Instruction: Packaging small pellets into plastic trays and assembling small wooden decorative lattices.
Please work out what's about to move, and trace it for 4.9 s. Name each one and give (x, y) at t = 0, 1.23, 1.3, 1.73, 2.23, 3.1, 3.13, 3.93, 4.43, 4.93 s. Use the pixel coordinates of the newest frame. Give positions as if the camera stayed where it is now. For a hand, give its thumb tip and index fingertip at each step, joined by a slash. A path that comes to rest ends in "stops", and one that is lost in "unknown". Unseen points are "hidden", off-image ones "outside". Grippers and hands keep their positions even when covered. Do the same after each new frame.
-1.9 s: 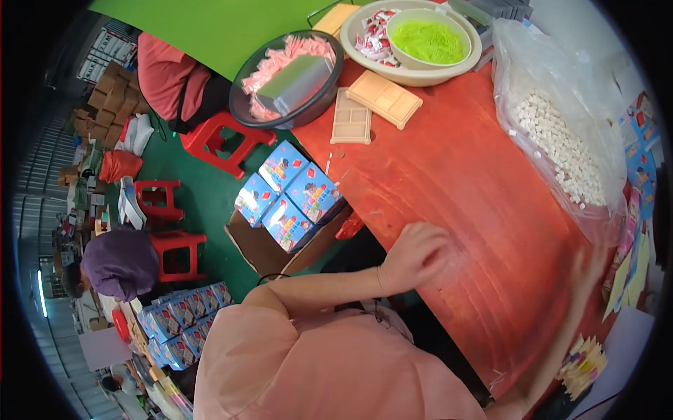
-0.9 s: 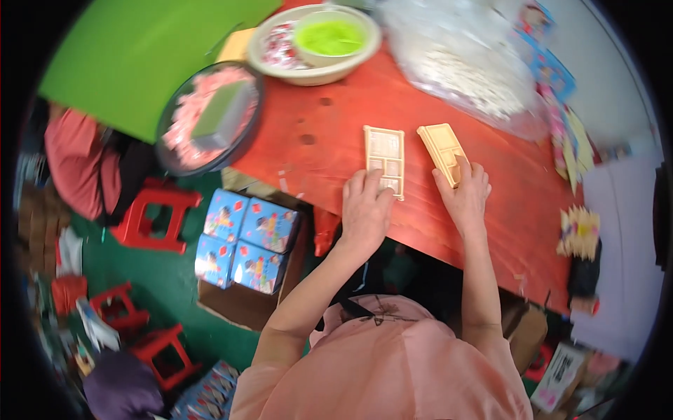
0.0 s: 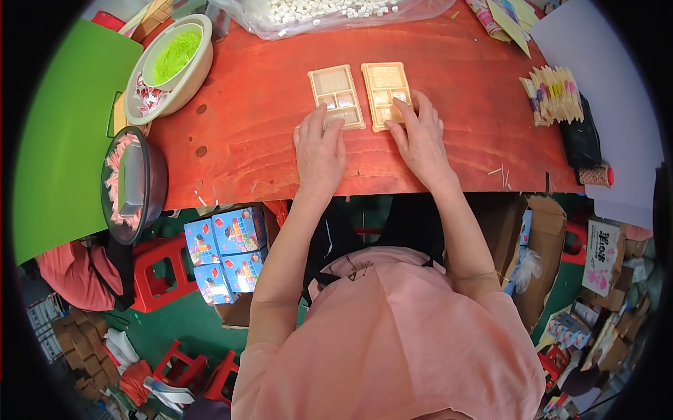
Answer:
beige plastic compartment tray: (387, 94) (409, 112) (410, 112) (444, 65) (420, 64) (445, 47) stops
beige plastic compartment tray: hidden hidden hidden hidden hidden (406, 102) (406, 103) (384, 35) (396, 42) (413, 46)
stack of beige plastic trays: (387, 97) (402, 113) (403, 113) (402, 110) (413, 114) (395, 108) (395, 110) (319, 50) (324, 47) (328, 44)
left hand: (339, 135)/(340, 124) (389, 144)/(379, 126) (390, 143)/(380, 125) (417, 151)/(412, 138) (411, 92)/(411, 91) (377, 141)/(380, 126) (372, 140)/(375, 125) (305, 42)/(328, 41) (305, 36)/(338, 40) unknown
right hand: (389, 124)/(401, 100) (408, 141)/(411, 140) (409, 140)/(412, 139) (455, 95)/(459, 93) (438, 94)/(439, 93) (403, 138)/(410, 135) (397, 146)/(404, 142) (400, 76)/(398, 81) (431, 62)/(420, 61) (416, 71)/(423, 70)

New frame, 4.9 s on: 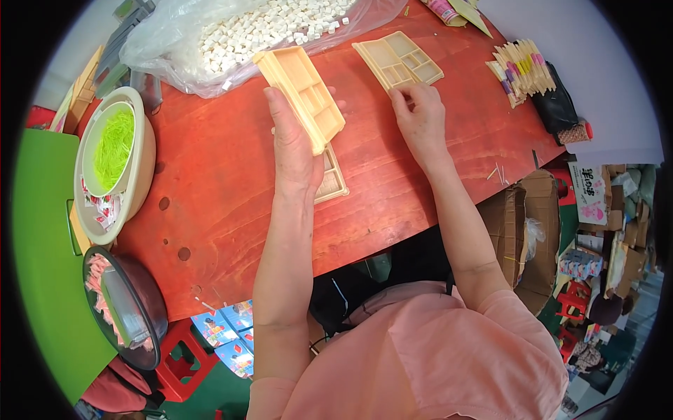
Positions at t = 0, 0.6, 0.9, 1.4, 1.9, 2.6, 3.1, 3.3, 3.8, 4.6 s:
beige plastic compartment tray: (330, 176) (330, 176) (330, 176) (330, 176) (330, 176) (330, 176) (330, 176) (288, 173) (260, 118) (274, 123)
beige plastic compartment tray: hidden (309, 82) (328, 92) (364, 84) stops
beige plastic compartment tray: hidden hidden hidden hidden (331, 78) (308, 117) (321, 101) stops
stack of beige plastic trays: (291, 90) (295, 84) (309, 96) (287, 99) (282, 104) (214, 115) (206, 119) (183, 124) (182, 125) (346, 111)
right hand: (391, 91)/(397, 87) (326, 129)/(327, 120) (343, 108)/(341, 108) (328, 120)/(334, 114) (351, 105)/(349, 110) (324, 143)/(334, 145) (320, 198)/(331, 179) (308, 213)/(307, 196) (269, 145)/(275, 136) (408, 131)/(409, 137)

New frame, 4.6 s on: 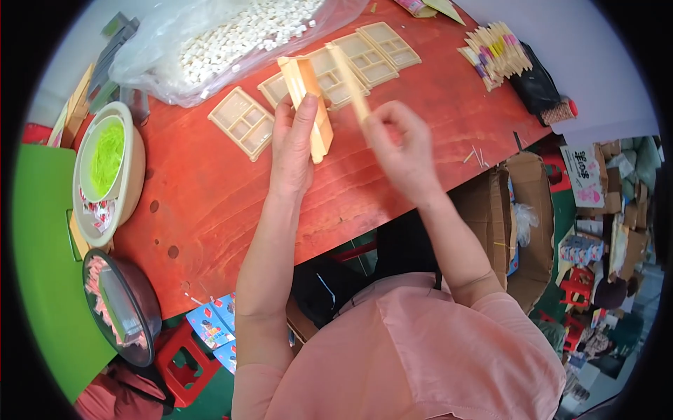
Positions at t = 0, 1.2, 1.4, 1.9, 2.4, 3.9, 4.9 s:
beige plastic compartment tray: (349, 84) (428, 101) stops
beige plastic compartment tray: hidden (330, 108) (371, 108) (390, 109) (390, 109) (399, 107) (402, 117)
beige plastic compartment tray: hidden hidden hidden hidden (340, 114) (365, 141) (365, 141)
stack of beige plastic trays: (307, 105) (321, 108) (307, 104) (326, 111) (330, 114) (356, 127) (275, 171)
left hand: (306, 92)/(310, 88) (326, 100)/(320, 92) (318, 96)/(305, 89) (334, 104)/(323, 95) (337, 106)/(323, 95) (366, 118)/(360, 112) (278, 177)/(267, 165)
right hand: (370, 118)/(373, 125) (345, 134)/(342, 139) (385, 138)/(391, 139) (354, 147)/(367, 141) (348, 148)/(351, 152) (404, 131)/(412, 132) (305, 201)/(310, 204)

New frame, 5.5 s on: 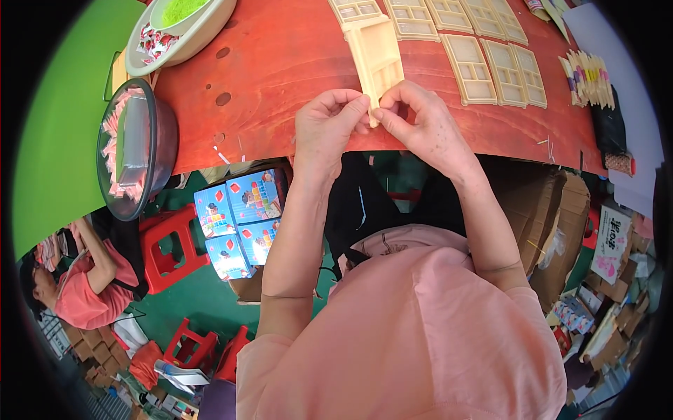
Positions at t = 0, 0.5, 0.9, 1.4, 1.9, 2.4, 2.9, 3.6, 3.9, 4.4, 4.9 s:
beige plastic compartment tray: (379, 61) (364, 72) (367, 78) (420, 68) (429, 82) (429, 82) (429, 82) (429, 82) (429, 82) (426, 67) (431, 79)
beige plastic compartment tray: hidden hidden hidden hidden (363, 78) (361, 85) (354, 91) (340, 85) (366, 77) (377, 74) (377, 74)
stack of beige plastic trays: (372, 65) (359, 76) (363, 84) (328, 91) (358, 81) (357, 91) (351, 95) (321, 93) (289, 98) (269, 90) (269, 90)
left hand: (362, 97)/(364, 97) (369, 105)/(374, 103) (360, 102)/(373, 102) (308, 98)/(318, 99) (351, 108)/(357, 107) (352, 101)/(364, 103) (346, 103)/(357, 106) (318, 99)/(329, 99) (262, 101)/(274, 103) (282, 107)/(274, 103) (354, 107)/(329, 91)
right hand: (381, 111)/(388, 111) (387, 105)/(390, 103) (389, 106)/(388, 110) (417, 89)/(425, 93) (373, 115)/(376, 119) (375, 109)/(371, 109) (369, 104)/(367, 112) (366, 110)/(370, 119) (371, 105)/(380, 112) (397, 96)/(410, 85) (473, 87)/(474, 76)

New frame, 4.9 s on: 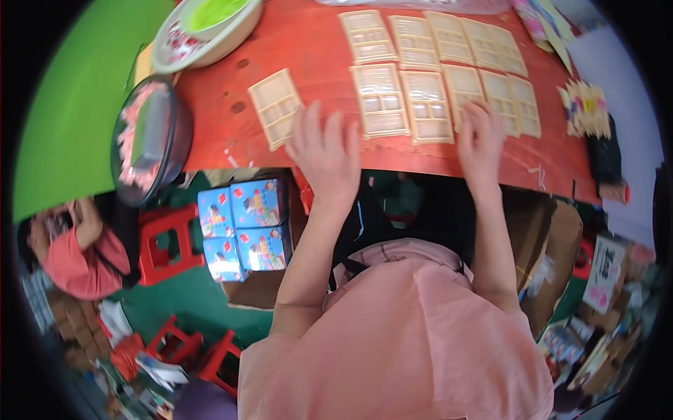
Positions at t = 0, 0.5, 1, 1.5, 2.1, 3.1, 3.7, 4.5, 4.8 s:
stack of beige plastic trays: (278, 108) (297, 99) (240, 93) (202, 101) stops
bunch of thin green plastic sticks: hidden hidden hidden hidden hidden hidden (217, 20) (177, 21) (268, 19)
small pale bowl of green sticks: (216, 13) (216, 13) (216, 13) (216, 13) (216, 13) (207, 17) (204, 25) stops
left hand: (352, 130)/(331, 114) (287, 131)/(290, 120) (260, 122)/(253, 115) (190, 123)/(183, 114) (128, 95)/(123, 95) (208, 22)/(181, 20) (223, 26)/(204, 24) (179, 17)/(169, 22) (260, 15)/(252, 13)
right hand: (463, 116)/(465, 105) (380, 129)/(371, 123) (324, 136)/(315, 124) (382, 187)/(371, 181) (371, 203)/(359, 200) (374, 167)/(363, 161) (381, 182)/(369, 174) (375, 167)/(364, 162) (374, 63)/(368, 59)

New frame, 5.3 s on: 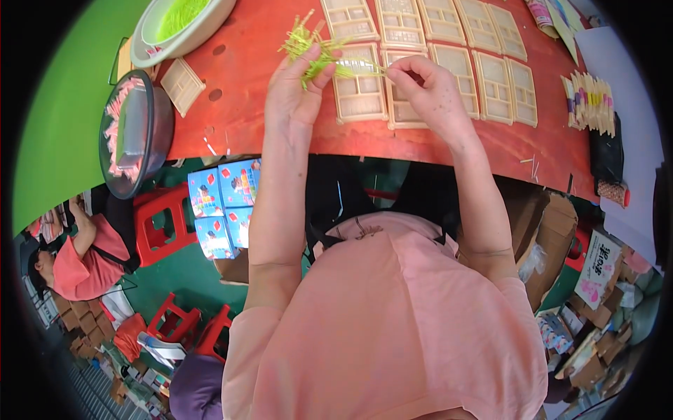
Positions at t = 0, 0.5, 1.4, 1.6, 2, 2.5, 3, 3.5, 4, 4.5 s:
bunch of thin green plastic sticks: (312, 52) (328, 74) (376, 86) (375, 86) (363, 83) (383, 84) (434, 95) (442, 85) (472, 100) (474, 99)
left hand: (315, 48)/(311, 41) (333, 73)/(332, 60) (384, 85)/(386, 72) (379, 84)/(382, 70) (365, 81)/(368, 67) (386, 82)/(388, 69) (444, 96)/(439, 82) (455, 85)/(448, 71) (483, 102)/(479, 90) (484, 102)/(479, 91)
right hand: (392, 73)/(392, 73) (390, 66)/(390, 53) (425, 91)/(420, 84) (421, 97)/(419, 92) (428, 110)/(428, 101) (476, 102)/(475, 97) (467, 94)/(461, 87) (521, 104)/(515, 101) (508, 80)/(498, 74) (528, 104)/(525, 103)

